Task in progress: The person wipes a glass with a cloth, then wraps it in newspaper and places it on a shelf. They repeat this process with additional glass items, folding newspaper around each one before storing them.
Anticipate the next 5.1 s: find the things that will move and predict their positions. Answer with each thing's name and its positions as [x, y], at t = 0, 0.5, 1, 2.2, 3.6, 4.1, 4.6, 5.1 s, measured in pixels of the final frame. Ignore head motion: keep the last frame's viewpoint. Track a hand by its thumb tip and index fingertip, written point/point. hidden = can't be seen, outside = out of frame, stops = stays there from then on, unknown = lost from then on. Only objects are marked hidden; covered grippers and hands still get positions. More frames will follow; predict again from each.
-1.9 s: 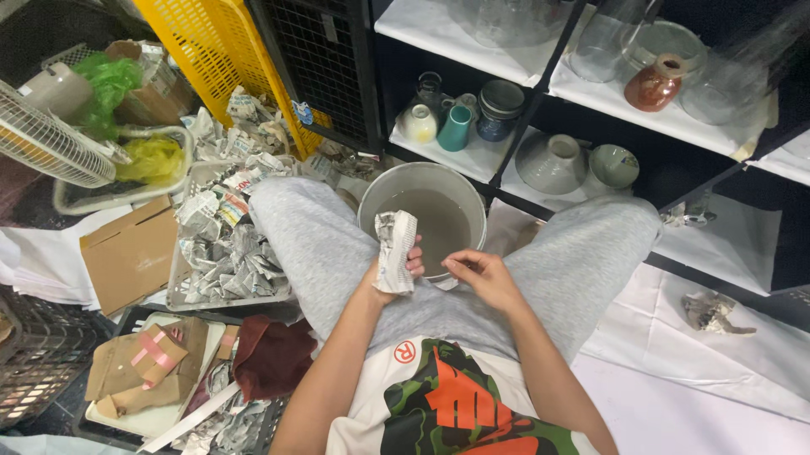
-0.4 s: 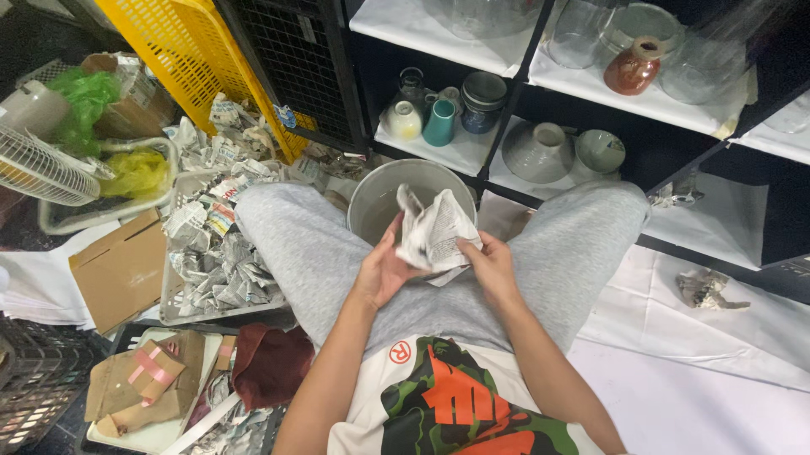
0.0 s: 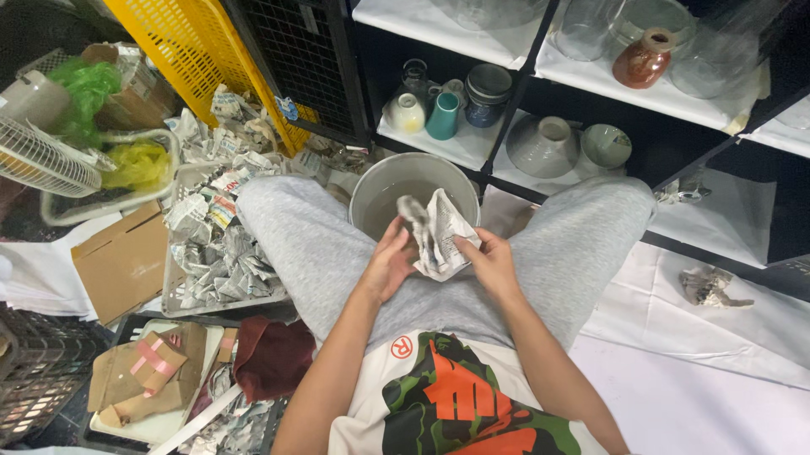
newspaper sheet with black print: [437, 234] [439, 236] [439, 236] [376, 203] [383, 217] [396, 213] [387, 257] [363, 277]
small clear glass: hidden hidden hidden hidden hidden [403, 76] [405, 298] [390, 317]
left hand: [406, 230]/[407, 208] [410, 233]/[411, 208] [400, 235]/[401, 235] [385, 220]/[386, 210] [383, 233]/[379, 227] [393, 238]/[327, 199] [366, 265]/[368, 247] [349, 329]/[350, 318]
right hand: [458, 240]/[454, 234] [459, 242]/[456, 235] [465, 238]/[460, 231] [463, 62]/[469, 44] unknown

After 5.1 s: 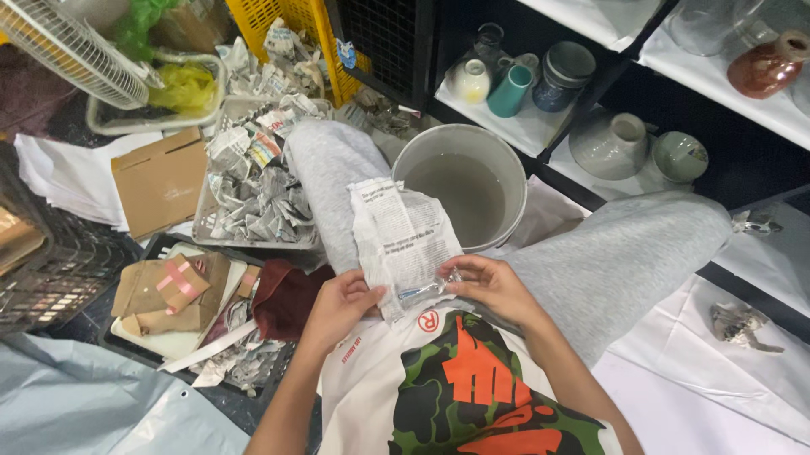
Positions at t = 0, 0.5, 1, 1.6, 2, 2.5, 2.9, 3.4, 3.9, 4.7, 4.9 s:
newspaper sheet with black print: [402, 243] [414, 232] [423, 226] [400, 235] [414, 241] [416, 236] [424, 241] [418, 237] [413, 246] [407, 241] [392, 239]
left hand: [381, 293]/[382, 281] [396, 318]/[401, 273] [406, 290]/[393, 274] [380, 298]/[364, 284] [387, 305]/[373, 288] [390, 292]/[372, 286] [390, 271]/[381, 277] [372, 281]/[367, 251] [381, 286]/[375, 295] [396, 297]/[389, 285] [385, 286]/[376, 284]
right hand: [450, 290]/[443, 269] [452, 284]/[444, 270] [459, 292]/[456, 252] [445, 288]/[440, 279] [431, 278]/[433, 268] [421, 280]/[424, 272] [416, 300]/[424, 274] [415, 299]/[422, 280] [412, 300]/[427, 273] [414, 297]/[415, 268] [404, 293]/[401, 254]

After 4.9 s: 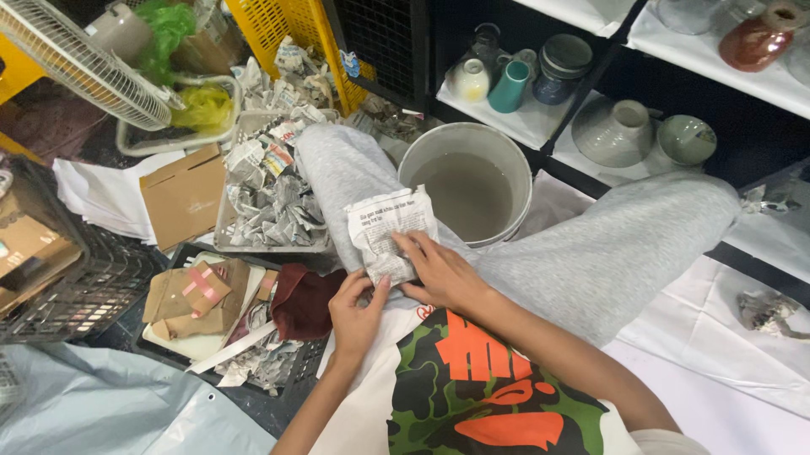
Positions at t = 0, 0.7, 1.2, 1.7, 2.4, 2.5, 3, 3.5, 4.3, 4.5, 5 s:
newspaper sheet with black print: [391, 235] [392, 235] [399, 235] [393, 234] [380, 235] [383, 242] [397, 260] [395, 261] [402, 258] [404, 255] [419, 240]
left hand: [386, 281]/[378, 280] [378, 276]/[365, 254] [381, 280]/[371, 268] [393, 277]/[371, 268] [385, 275]/[362, 256] [384, 272]/[366, 249] [386, 275]/[371, 273] [389, 278]/[378, 232] [405, 276]/[394, 273] [410, 273]/[384, 255] [417, 254]/[409, 239]
right hand: [405, 286]/[400, 249] [404, 283]/[390, 266] [406, 284]/[392, 264] [403, 277]/[395, 253] [404, 251]/[401, 237] [405, 252]/[401, 242] [415, 260]/[402, 244] [415, 257]/[404, 253] [412, 255]/[405, 247] [415, 250]/[415, 229] [427, 238]/[423, 227]

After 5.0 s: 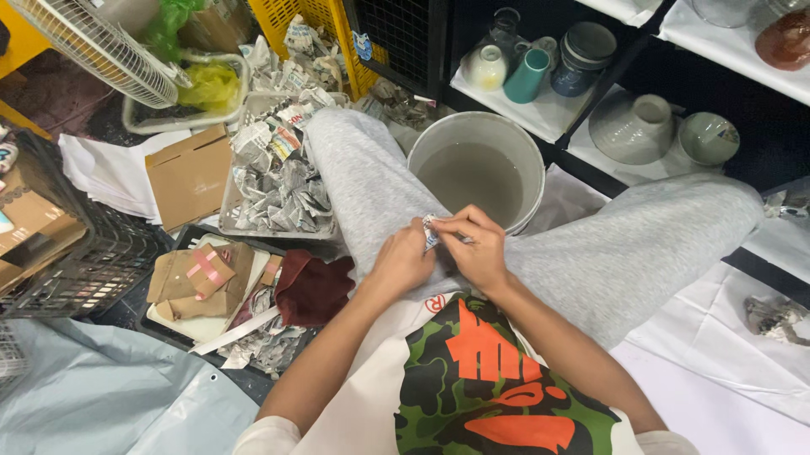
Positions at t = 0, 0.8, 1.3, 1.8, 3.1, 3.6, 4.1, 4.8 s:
newspaper sheet with black print: [430, 233] [438, 247] [449, 251] [483, 241] [741, 258] hidden hidden hidden
left hand: [428, 247]/[420, 230] [452, 260]/[456, 254] [471, 270]/[467, 266] [498, 271]/[495, 255] [744, 255]/[757, 229] [723, 215]/[731, 216] [707, 211]/[720, 209] [698, 208]/[710, 208]
right hand: [439, 230]/[435, 219] [446, 240]/[436, 215] [460, 228]/[453, 217] [497, 232]/[500, 225] [736, 281]/[743, 282] outside [790, 217]/outside outside

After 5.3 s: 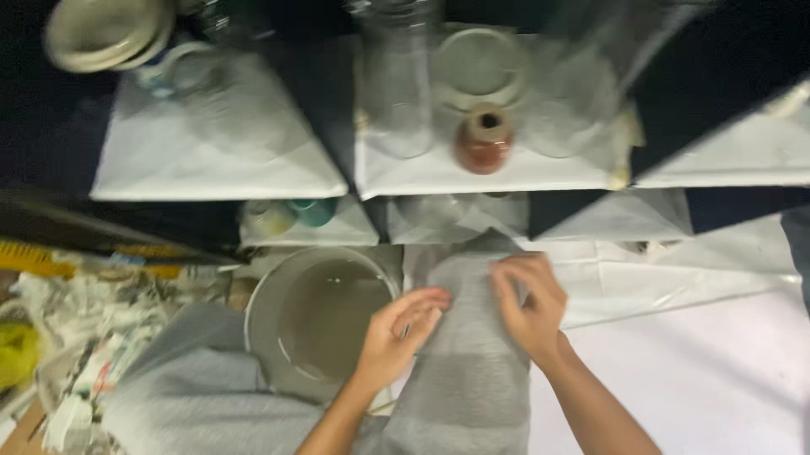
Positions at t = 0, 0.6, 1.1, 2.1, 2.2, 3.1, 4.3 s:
newspaper sheet with blue headline: hidden hidden hidden [194, 435] [195, 438] [248, 374] [400, 360]
left hand: [436, 317]/[442, 293] [233, 293]/[233, 269] [69, 187]/[95, 169] [209, 433]/[188, 431] [190, 445]/[183, 438] [263, 434]/[260, 421] [313, 378]/[302, 346]
right hand: [494, 271]/[498, 267] [271, 311]/[258, 290] [287, 325]/[281, 308] outside outside [302, 393]/[298, 377] [451, 315]/[460, 288]

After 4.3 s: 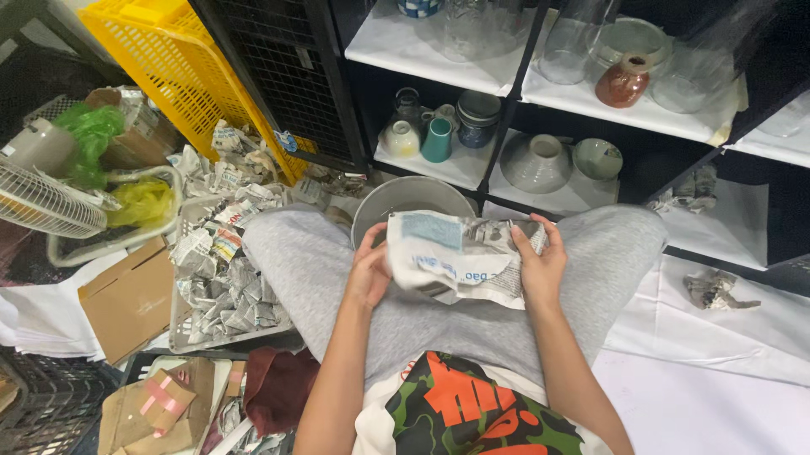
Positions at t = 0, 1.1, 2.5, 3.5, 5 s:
newspaper sheet with blue headline: [458, 259] [469, 287] [428, 248] [378, 274] [334, 290]
clear patterned glass tumbler: [466, 29] [466, 29] [466, 29] [412, 119] [367, 339]
left hand: [386, 248]/[386, 225] [413, 270]/[420, 257] [421, 285]/[387, 223] [368, 324]/[341, 271] [329, 402]/[330, 363]
right hand: [515, 231]/[529, 217] [511, 238]/[512, 222] [451, 46]/[510, 0] [410, 139]/[414, 120] [369, 366]/[359, 325]

